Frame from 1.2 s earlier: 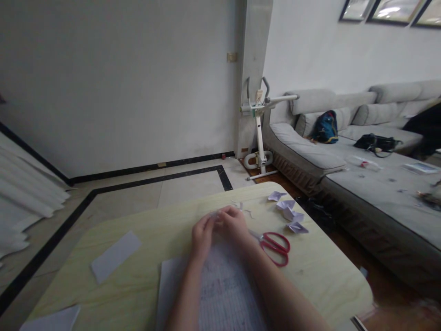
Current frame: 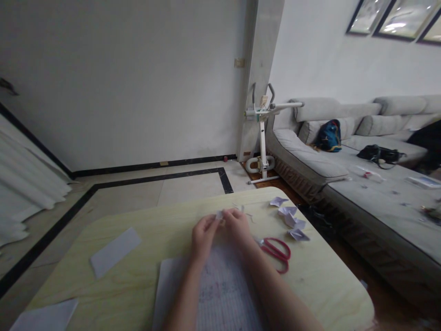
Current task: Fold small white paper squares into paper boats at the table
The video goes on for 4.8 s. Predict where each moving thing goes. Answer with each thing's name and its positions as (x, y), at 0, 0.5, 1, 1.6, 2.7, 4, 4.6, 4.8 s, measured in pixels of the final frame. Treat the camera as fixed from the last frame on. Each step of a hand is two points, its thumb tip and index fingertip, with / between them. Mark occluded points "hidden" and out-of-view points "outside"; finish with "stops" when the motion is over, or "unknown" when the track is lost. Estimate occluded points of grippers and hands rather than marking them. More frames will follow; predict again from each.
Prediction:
right hand: (224, 210)/(223, 218) (217, 215)/(216, 220) (221, 217)/(218, 212) (219, 216)/(217, 217) (219, 218)/(219, 220) (221, 215)/(221, 218) (224, 213)/(226, 218) (219, 216)/(220, 217)

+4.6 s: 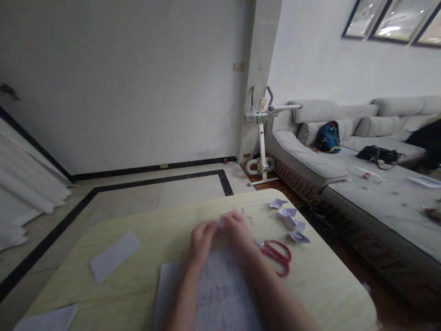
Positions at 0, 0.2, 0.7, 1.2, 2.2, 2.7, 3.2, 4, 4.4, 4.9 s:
left hand: (217, 223)/(219, 224) (216, 222)/(218, 223) (216, 222)/(218, 225) (213, 222)/(213, 232) (188, 222)/(195, 216) (203, 226)/(198, 215) (196, 222)/(199, 220) (211, 222)/(213, 235) (209, 222)/(211, 235) (211, 222)/(213, 225)

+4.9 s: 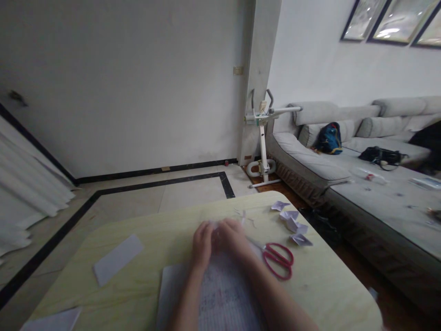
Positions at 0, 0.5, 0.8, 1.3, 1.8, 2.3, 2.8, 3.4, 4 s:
left hand: (213, 224)/(215, 227) (209, 222)/(211, 228) (213, 223)/(214, 229) (212, 226)/(213, 231) (212, 223)/(213, 226) (213, 223)/(214, 230) (213, 224)/(215, 232) (210, 224)/(211, 235) (216, 224)/(218, 219)

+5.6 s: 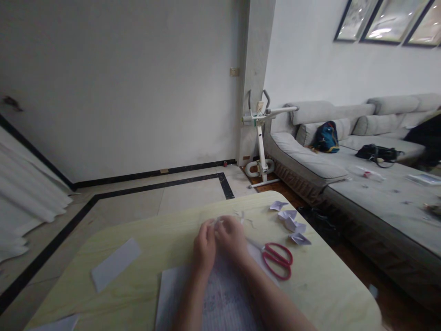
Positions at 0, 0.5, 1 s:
left hand: (212, 226)/(214, 221) (213, 228)/(215, 219) (215, 228)/(218, 230)

